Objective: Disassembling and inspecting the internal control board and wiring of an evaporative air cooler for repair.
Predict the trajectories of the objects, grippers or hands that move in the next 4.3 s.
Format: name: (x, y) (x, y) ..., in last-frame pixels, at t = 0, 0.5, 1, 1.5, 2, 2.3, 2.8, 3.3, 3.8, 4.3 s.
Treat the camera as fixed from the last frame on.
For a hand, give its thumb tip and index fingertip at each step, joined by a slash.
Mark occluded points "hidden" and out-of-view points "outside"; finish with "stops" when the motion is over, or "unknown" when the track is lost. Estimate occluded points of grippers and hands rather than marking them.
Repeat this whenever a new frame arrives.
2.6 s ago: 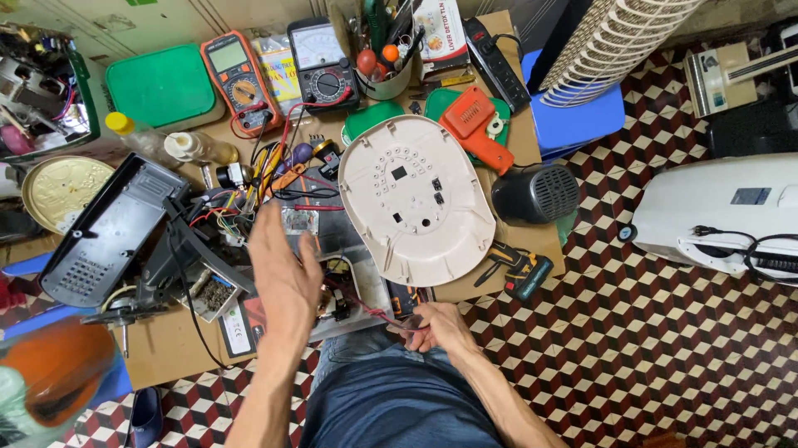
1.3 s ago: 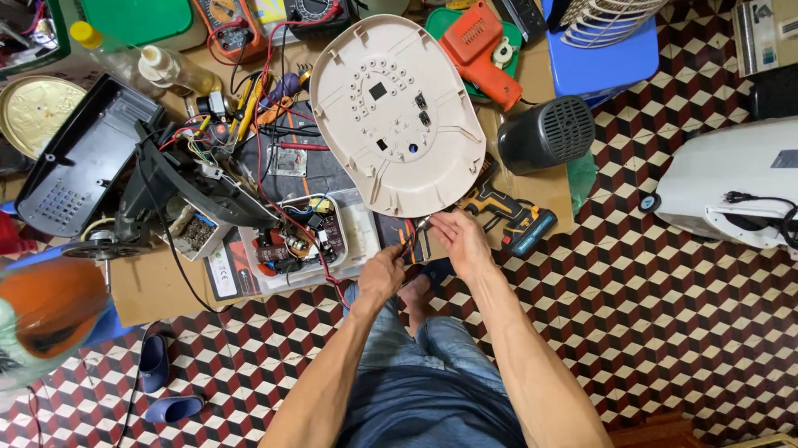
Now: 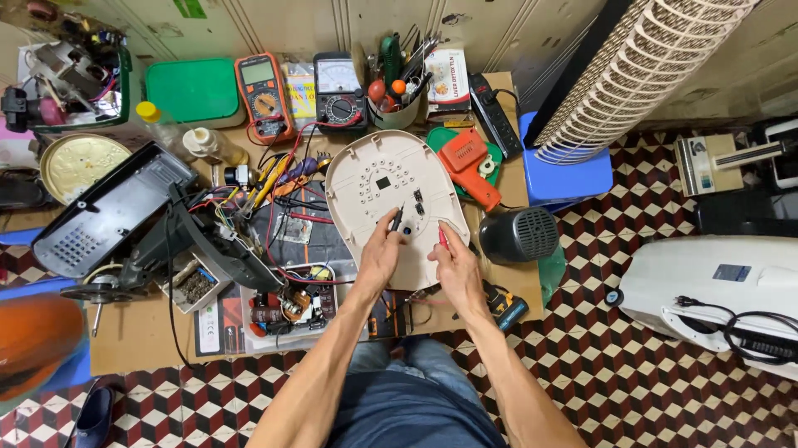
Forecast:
red multimeter probe: (443, 236) (429, 213) (432, 211) stops
black multimeter probe: (397, 221) (402, 211) (414, 211) (414, 209) (413, 209) (413, 206) stops
left hand: (396, 232)/(395, 213) (407, 212)/(410, 202) (414, 208)/(419, 205) (416, 208)/(420, 203) (417, 205)/(420, 203) (416, 201)/(418, 200) stops
right hand: (438, 247)/(439, 224) (433, 217)/(429, 205) (434, 215)/(431, 202) (433, 213)/(428, 202) (434, 213)/(428, 202) stops

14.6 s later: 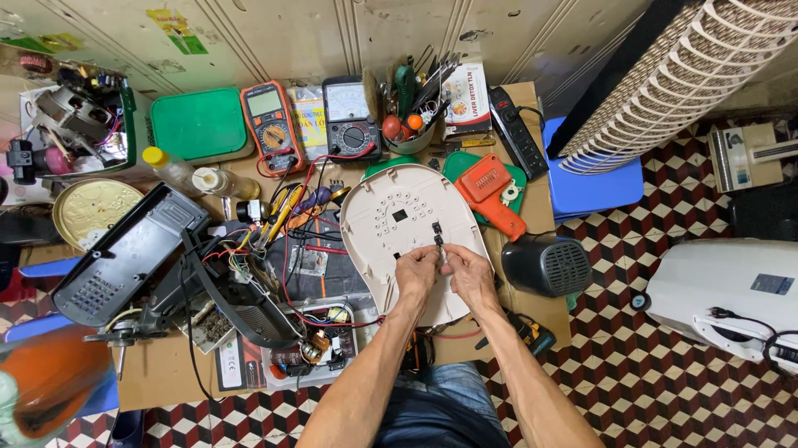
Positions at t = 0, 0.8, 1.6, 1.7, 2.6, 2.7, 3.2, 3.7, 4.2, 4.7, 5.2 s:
red multimeter probe: (445, 258) (445, 257) (444, 257) (444, 257) (445, 254) (445, 254) (445, 252) (444, 253) (447, 254) (508, 268) (496, 265)
right hand: (450, 256)/(443, 248) (449, 256)/(443, 248) (448, 255)/(441, 247) (449, 255)/(442, 247) (445, 252)/(440, 248) (444, 251)/(440, 248) (444, 250)/(442, 249) (444, 250)/(439, 249) (449, 254)/(444, 248) (494, 259)/(493, 259) (479, 265)/(478, 262)

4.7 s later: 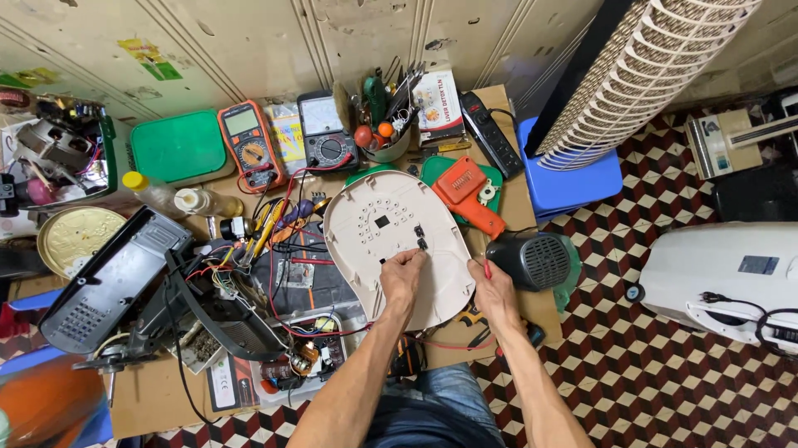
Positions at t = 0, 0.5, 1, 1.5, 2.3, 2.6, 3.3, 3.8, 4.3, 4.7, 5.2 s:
beige plastic control panel cover: (400, 249) (395, 249) (390, 249) (386, 259) (388, 259) (395, 258) stops
red multimeter probe: (486, 269) (473, 267) (472, 270) hidden hidden hidden (436, 268) stops
black multimeter probe: (413, 255) (411, 258) (401, 258) (393, 266) (397, 266) (406, 263) (403, 270) (416, 267) stops
left hand: (423, 254)/(420, 256) (427, 251)/(415, 254) (420, 248)/(410, 252) (413, 260)/(405, 263) (413, 260)/(406, 261) (422, 262)/(413, 262) (413, 266)/(413, 271) (417, 267)/(418, 262) stops
right hand: (472, 261)/(472, 261) (456, 267)/(457, 265) (453, 272)/(460, 264) (447, 229)/(428, 232) (448, 229)/(428, 230) (460, 235)/(450, 232) (438, 272)/(434, 261) (432, 270)/(427, 262) stops

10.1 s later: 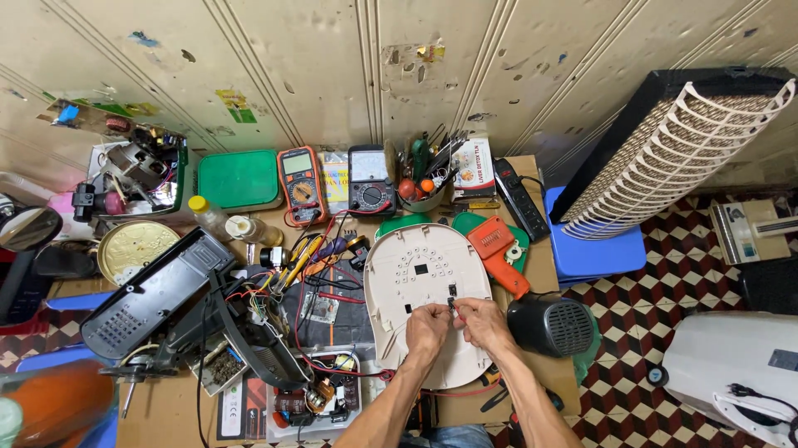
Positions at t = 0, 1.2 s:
red multimeter probe: (455, 311) (512, 325)
black multimeter probe: (443, 311) (407, 314)
left hand: (446, 312)/(445, 312) (419, 307)/(421, 315)
right hand: (462, 308)/(455, 304) (500, 317)/(499, 315)

